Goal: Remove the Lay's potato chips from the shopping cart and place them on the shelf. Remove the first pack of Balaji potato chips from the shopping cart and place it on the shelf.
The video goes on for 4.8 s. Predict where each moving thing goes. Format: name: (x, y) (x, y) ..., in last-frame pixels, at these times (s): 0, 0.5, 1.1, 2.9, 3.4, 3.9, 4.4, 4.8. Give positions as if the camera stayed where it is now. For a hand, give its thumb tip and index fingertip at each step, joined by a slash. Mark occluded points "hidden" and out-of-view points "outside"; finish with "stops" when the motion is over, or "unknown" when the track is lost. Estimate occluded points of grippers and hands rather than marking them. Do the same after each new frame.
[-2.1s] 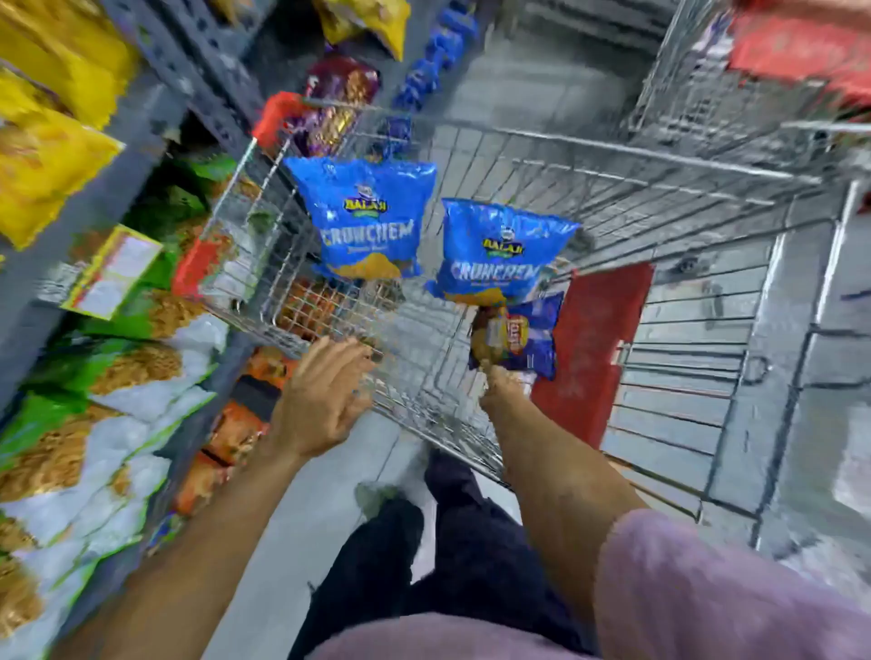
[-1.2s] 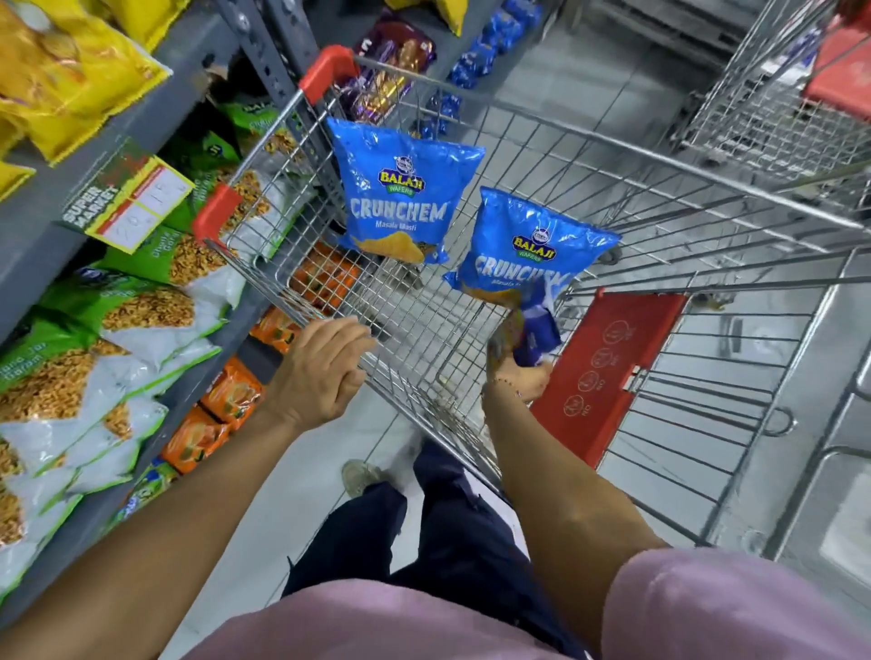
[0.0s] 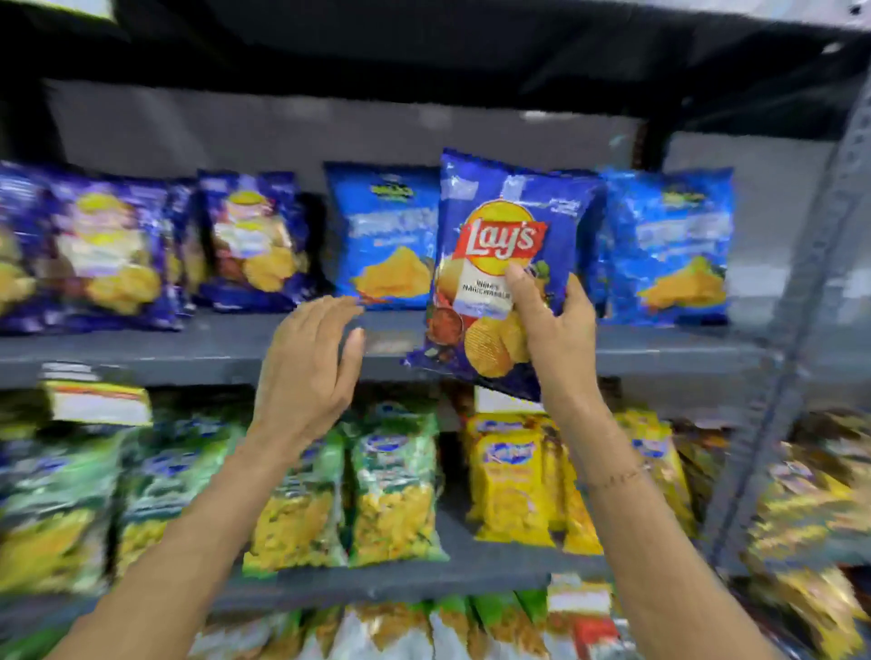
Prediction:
dark blue Lay's chips bag: (501, 272) (310, 245) (305, 256) hidden hidden hidden hidden (281, 262)
blue Balaji Crunchem chips bag: hidden hidden hidden outside outside (826, 629) (733, 363) (516, 238)
left hand: (357, 332)/(355, 312) (184, 362)/(191, 345) (189, 360)/(188, 343) outside outside (757, 622)/(741, 590) (683, 364)/(672, 346) (478, 221)/(466, 231)
right hand: (511, 270)/(517, 265) (281, 230)/(314, 235) (276, 247)/(294, 251) unknown

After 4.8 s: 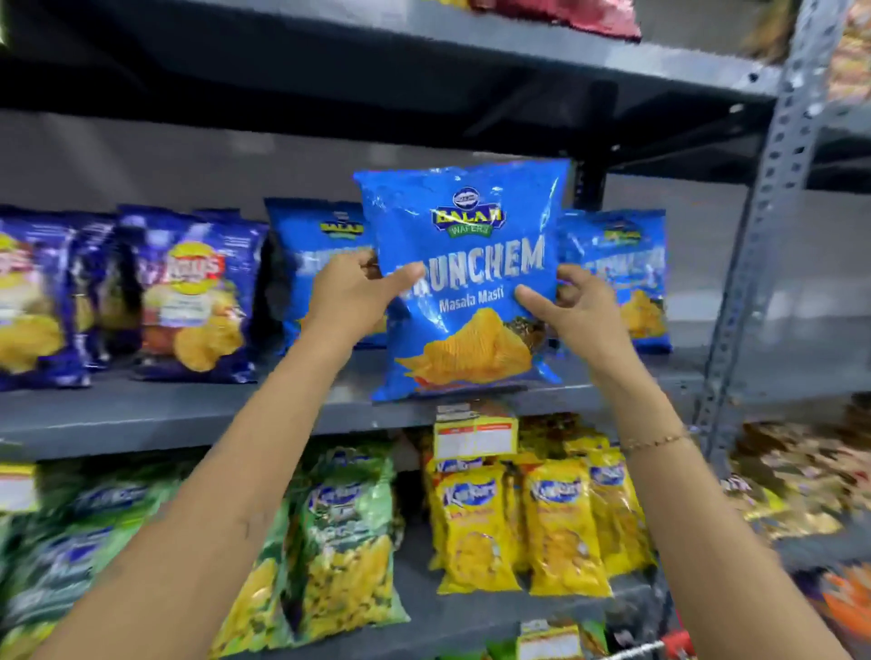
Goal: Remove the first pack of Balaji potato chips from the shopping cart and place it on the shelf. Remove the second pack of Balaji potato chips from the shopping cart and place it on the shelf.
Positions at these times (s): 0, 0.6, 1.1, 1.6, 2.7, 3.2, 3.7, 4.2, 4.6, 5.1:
blue Balaji Crunchem chips bag: (467, 279) (382, 279) (379, 282) stops
blue Balaji Crunchem chips bag: outside outside outside outside outside outside (761, 575) (660, 306) (542, 276) (524, 283)
left hand: (427, 262)/(416, 272) (341, 262)/(321, 268) (339, 281)/(316, 264) (558, 429)/(555, 438) outside outside (709, 571)/(707, 554) (640, 290)/(599, 313) (521, 259)/(495, 269) (499, 275)/(471, 268)
right hand: (511, 291)/(531, 278) (418, 287)/(440, 279) (423, 289)/(446, 281) (587, 461)/(585, 453) outside outside (832, 650)/(840, 628) (733, 300)/(736, 306) (591, 272)/(603, 271) (570, 281)/(584, 278)

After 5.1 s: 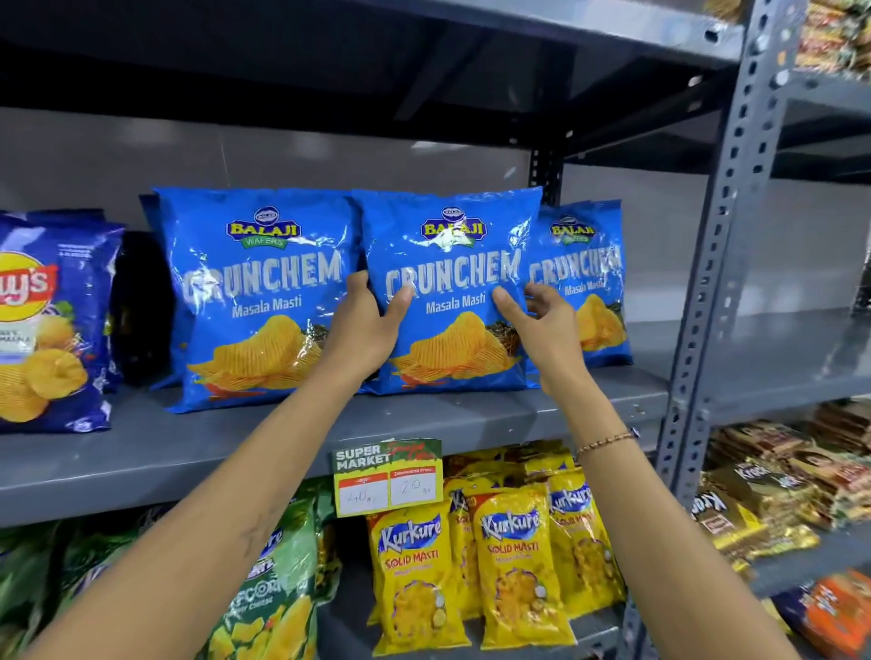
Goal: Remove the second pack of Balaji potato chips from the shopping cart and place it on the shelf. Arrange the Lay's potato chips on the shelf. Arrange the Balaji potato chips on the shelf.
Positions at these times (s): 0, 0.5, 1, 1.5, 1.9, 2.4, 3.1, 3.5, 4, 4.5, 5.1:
dark blue Lay's chips bag: (44, 324) (44, 324) (44, 324) (15, 325) (40, 321) outside outside stops
blue Balaji Crunchem chips bag: (261, 297) (261, 297) (261, 297) (261, 297) (261, 297) (261, 297) (261, 297) (257, 300) (251, 298) (220, 294) (212, 295)
left hand: (409, 283)/(383, 274) (395, 292)/(359, 278) (296, 302)/(302, 313) outside outside outside outside (190, 361)/(161, 325) (205, 397)/(194, 372) (168, 397)/(158, 365) (319, 366)/(310, 342)
right hand: (499, 287)/(521, 281) (502, 292)/(528, 284) (344, 330)/(343, 327) (43, 376)/(127, 331) (14, 410)/(98, 358) outside/(39, 363) outside/(62, 352) (304, 346)/(355, 315) (286, 379)/(340, 338) (242, 385)/(303, 340) (450, 339)/(474, 330)

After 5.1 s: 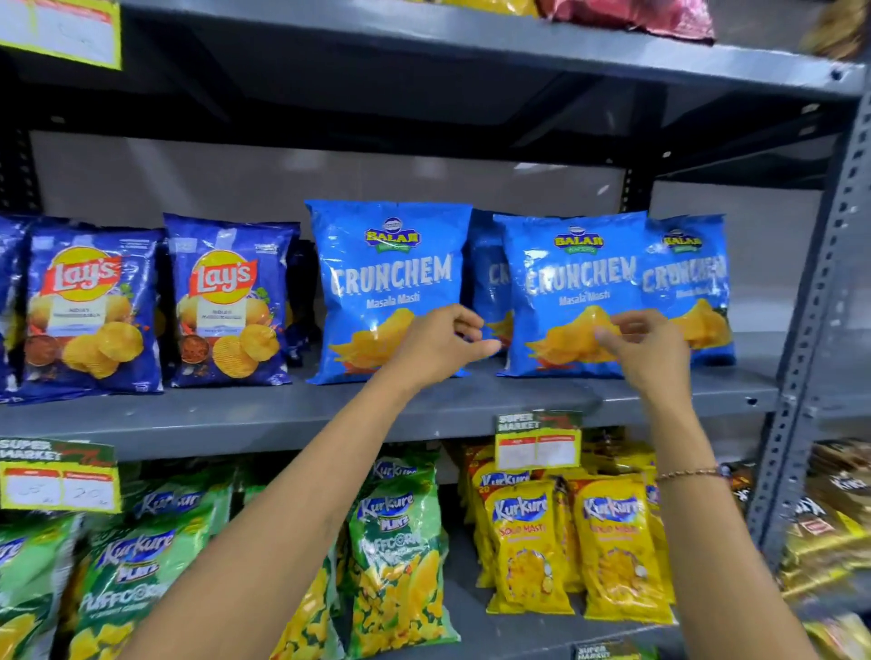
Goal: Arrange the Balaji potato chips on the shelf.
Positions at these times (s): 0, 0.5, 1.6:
blue Balaji Crunchem chips bag: (574, 293) (574, 292) (547, 290)
left hand: (499, 344)/(481, 327) (560, 363)/(523, 337) (535, 361)/(494, 338)
right hand: (592, 328)/(610, 323) (615, 355)/(638, 336) (588, 353)/(605, 332)

